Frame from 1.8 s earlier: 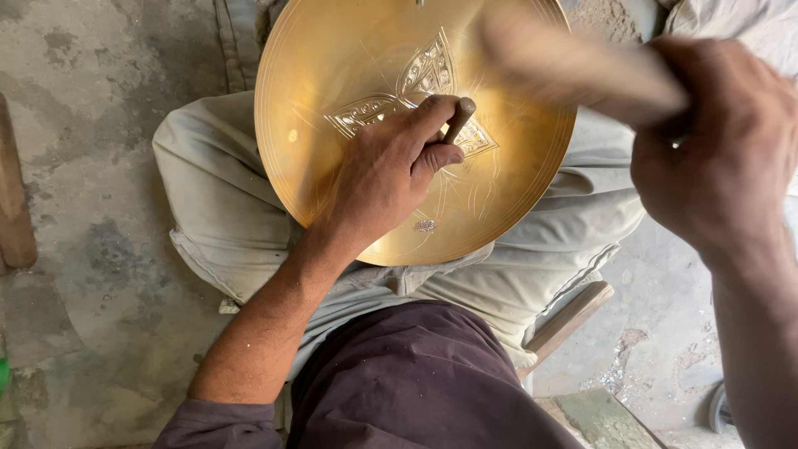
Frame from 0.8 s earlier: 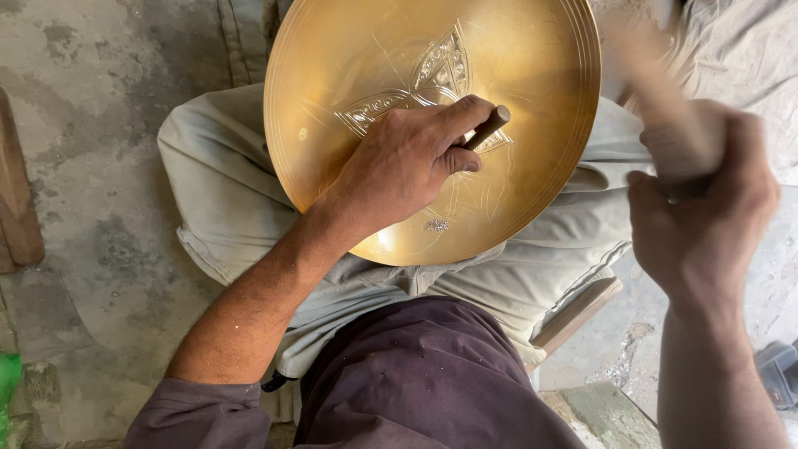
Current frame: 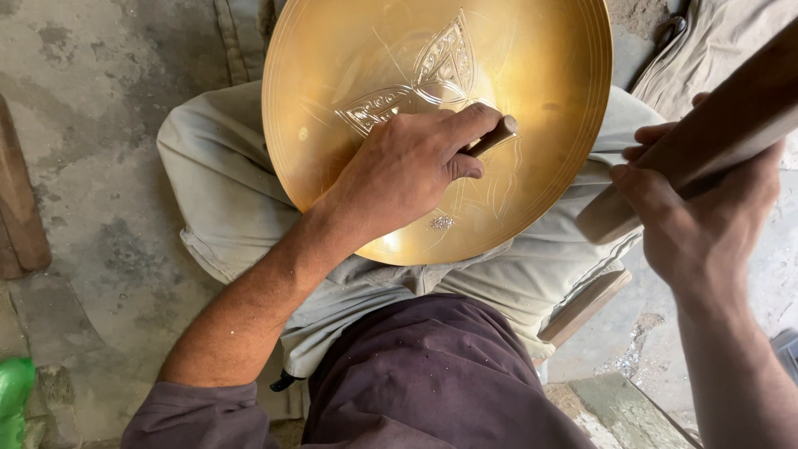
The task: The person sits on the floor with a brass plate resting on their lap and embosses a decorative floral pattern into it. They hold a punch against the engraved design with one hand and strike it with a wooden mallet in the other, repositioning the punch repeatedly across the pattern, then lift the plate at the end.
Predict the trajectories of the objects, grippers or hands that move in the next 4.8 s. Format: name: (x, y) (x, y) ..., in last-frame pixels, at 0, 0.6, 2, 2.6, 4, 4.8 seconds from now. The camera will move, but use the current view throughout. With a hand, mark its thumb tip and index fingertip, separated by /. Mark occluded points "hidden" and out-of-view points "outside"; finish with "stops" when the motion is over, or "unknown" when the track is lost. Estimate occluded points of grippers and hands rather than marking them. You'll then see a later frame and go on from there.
metal punch: (491, 137) (492, 149) (488, 164) (487, 167) (361, 128) (411, 97)
wooden mallet stick: (704, 143) (634, 160) (695, 181) (693, 187) (692, 199) (671, 4)
left hand: (485, 173)/(492, 127) (487, 173)/(495, 127) (474, 189)/(482, 153) (470, 196)/(490, 156) (386, 141)/(361, 108) (426, 124)/(411, 86)
right hand: (645, 161)/(707, 110) (654, 185)/(670, 151) (608, 212)/(634, 186) (609, 223)/(643, 190) (619, 242)/(664, 210) (585, 113)/(657, 37)

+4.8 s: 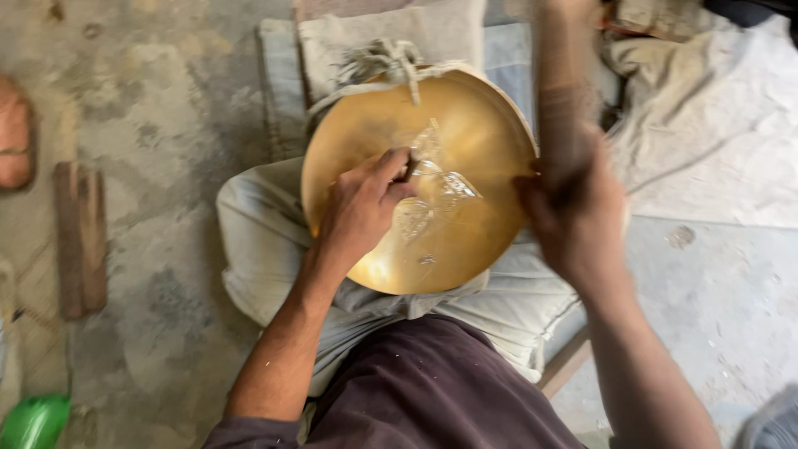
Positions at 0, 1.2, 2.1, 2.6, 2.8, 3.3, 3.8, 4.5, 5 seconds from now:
metal punch: (407, 168) (400, 169) (391, 175) (387, 179) (388, 182) (389, 189) (383, 195) stops
wooden mallet stick: (564, 112) (507, 145) (533, 88) (530, 86) (533, 87) (476, 108) (496, 111) (505, 103) (490, 98)
left hand: (417, 187)/(406, 161) (414, 181)/(399, 156) (409, 184)/(390, 167) (405, 187)/(386, 175) (403, 189)/(386, 179) (405, 198)/(385, 184) (403, 201)/(386, 201) stops
right hand: (523, 177)/(561, 130) (525, 143)/(519, 109) (523, 130)/(506, 102) (524, 123)/(510, 95) (520, 118)/(508, 69) (515, 121)/(496, 85) (545, 123)/(527, 82) (519, 129)/(505, 101) (489, 124)/(477, 82)

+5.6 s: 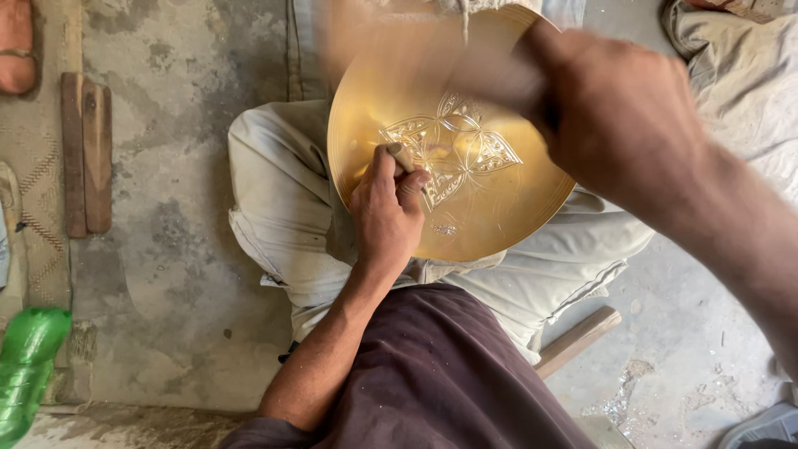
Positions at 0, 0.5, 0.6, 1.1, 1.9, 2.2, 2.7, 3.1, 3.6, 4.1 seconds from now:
metal punch: (405, 160) (407, 162) (412, 171) (417, 178) (416, 179) (413, 185) (461, 128) (492, 141) stops
wooden mallet stick: (511, 77) (541, 48) (546, 106) (546, 114) (549, 131) (558, 140) (646, 217) (663, 175) (629, 180) (631, 163)
left hand: (429, 170)/(408, 171) (430, 171)/(409, 172) (431, 173)/(410, 174) (435, 177)/(414, 176) (440, 184)/(418, 182) (436, 186)/(417, 187) (471, 151)/(466, 111) (487, 160)/(497, 131) stops
right hand: (536, 91)/(536, 57) (541, 87)/(539, 34) (549, 87)/(543, 60) (551, 96)/(547, 69) (577, 109)/(567, 79) (599, 148)/(597, 113) (594, 245)/(623, 235) (630, 222)/(677, 184) (617, 187)/(639, 157) (629, 189)/(646, 153)

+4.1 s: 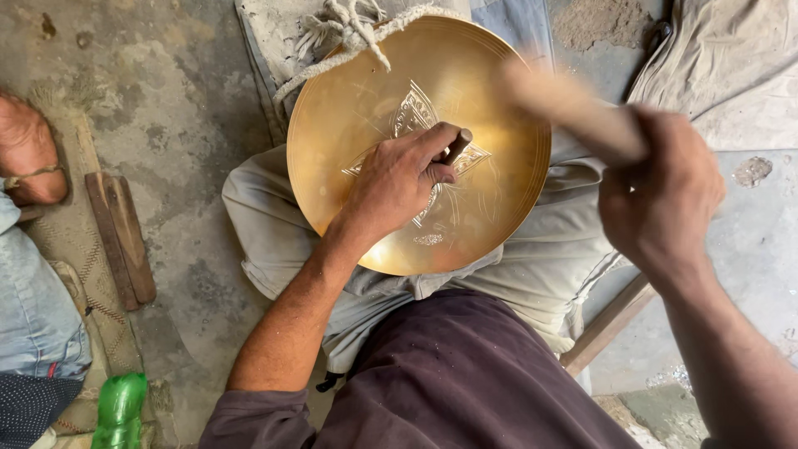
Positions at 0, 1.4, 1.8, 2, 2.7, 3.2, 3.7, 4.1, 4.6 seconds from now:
metal punch: (456, 148) (449, 154) (447, 155) (445, 155) (444, 164) (355, 170) (377, 162) (382, 167) (381, 169)
wooden mallet stick: (605, 131) (605, 141) (595, 137) (590, 148) (574, 166) (608, 140) (535, 55) (491, 71) (495, 72)
left hand: (456, 168)/(458, 138) (448, 173)/(447, 146) (446, 175)/(448, 144) (445, 173)/(446, 148) (441, 179)/(440, 155) (379, 166)/(364, 163) (398, 164)/(381, 163) (401, 166)/(386, 171) (405, 170)/(389, 174)
right hand: (611, 158)/(617, 118) (591, 165)/(611, 126) (601, 165)/(611, 125) (589, 160)/(604, 131) (592, 167)/(600, 134) (625, 186)/(633, 137) (584, 95)/(556, 43) (512, 69)/(483, 40) (547, 70)/(508, 48)

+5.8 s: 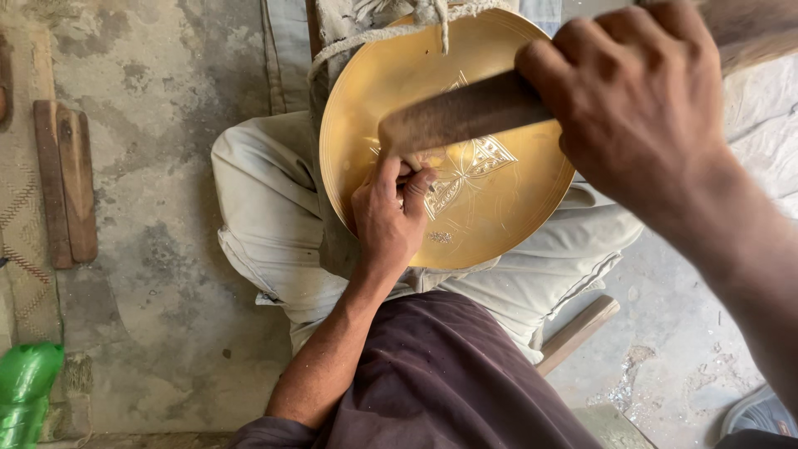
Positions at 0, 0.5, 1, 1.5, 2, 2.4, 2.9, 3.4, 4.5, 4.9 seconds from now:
engraved brass plate: (450, 138) (450, 138) (450, 138) (450, 138) (450, 138) (450, 138) (437, 144) (427, 143) (420, 146) (420, 146)
metal punch: (413, 163) (412, 162) (416, 163) (416, 163) (417, 159) (299, 146) (309, 173) (317, 241) (456, 114) (453, 119)
wooden mallet stick: (549, 90) (544, 84) (525, 48) (525, 49) (565, 81) (664, 172) (554, 223) (577, 180) (646, 116) (542, 88)
left hand: (437, 168)/(416, 167) (439, 171)/(419, 169) (443, 172)/(420, 173) (442, 171)/(418, 172) (443, 170)/(417, 170) (326, 147)/(314, 144) (329, 147)/(323, 161) (337, 229)/(324, 233) (471, 131)/(455, 106) (472, 136)/(452, 117)
right hand: (588, 66)/(560, 45) (572, 70)/(553, 31) (586, 75)/(565, 35) (572, 80)/(555, 45) (581, 81)/(563, 53) (603, 217)/(648, 195) (512, 220)/(536, 207) (537, 192)/(560, 181) (577, 178)/(614, 166) (575, 116)/(587, 66)

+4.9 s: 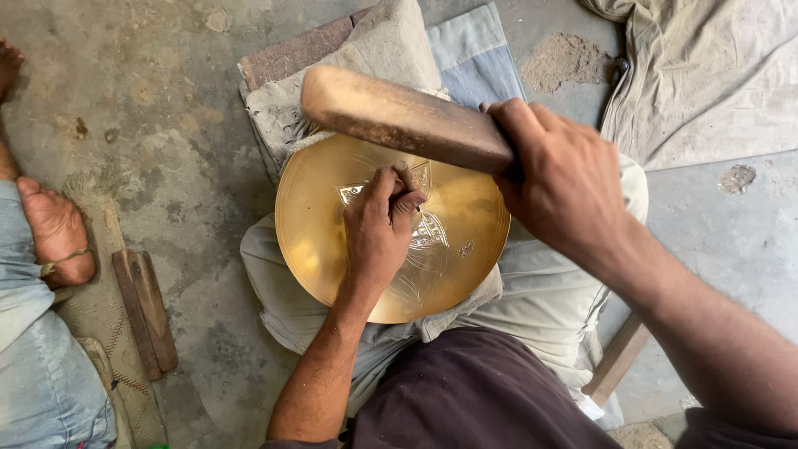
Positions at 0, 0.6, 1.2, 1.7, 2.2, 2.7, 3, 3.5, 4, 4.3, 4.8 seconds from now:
metal punch: (408, 181) (418, 186) (422, 184) (428, 189) (434, 191) (435, 196) (440, 198) (444, 206) (448, 212) (448, 215) (451, 223)
wooden mallet stick: (468, 137) (513, 160) (518, 157) (532, 174) (546, 191) (550, 202) (559, 196) (613, 201) (582, 251) (551, 265) (570, 270)
left hand: (426, 191)/(408, 178) (433, 190)/(413, 179) (437, 195)/(422, 172) (438, 203)/(424, 178) (439, 209)/(432, 180) (435, 211)/(434, 185) (433, 215)/(442, 192) (435, 216)/(447, 196) (435, 227)/(446, 207) (436, 230)/(450, 206) (433, 230)/(445, 218)
right hand: (507, 150)/(499, 108) (521, 144)/(534, 136) (533, 164)/(538, 142) (544, 181)/(550, 162) (554, 201)/(572, 173) (549, 216)/(569, 193) (548, 227)/(567, 199) (546, 254)/(575, 235) (548, 274)/(566, 257) (552, 283)/(565, 264) (542, 301)/(563, 282)

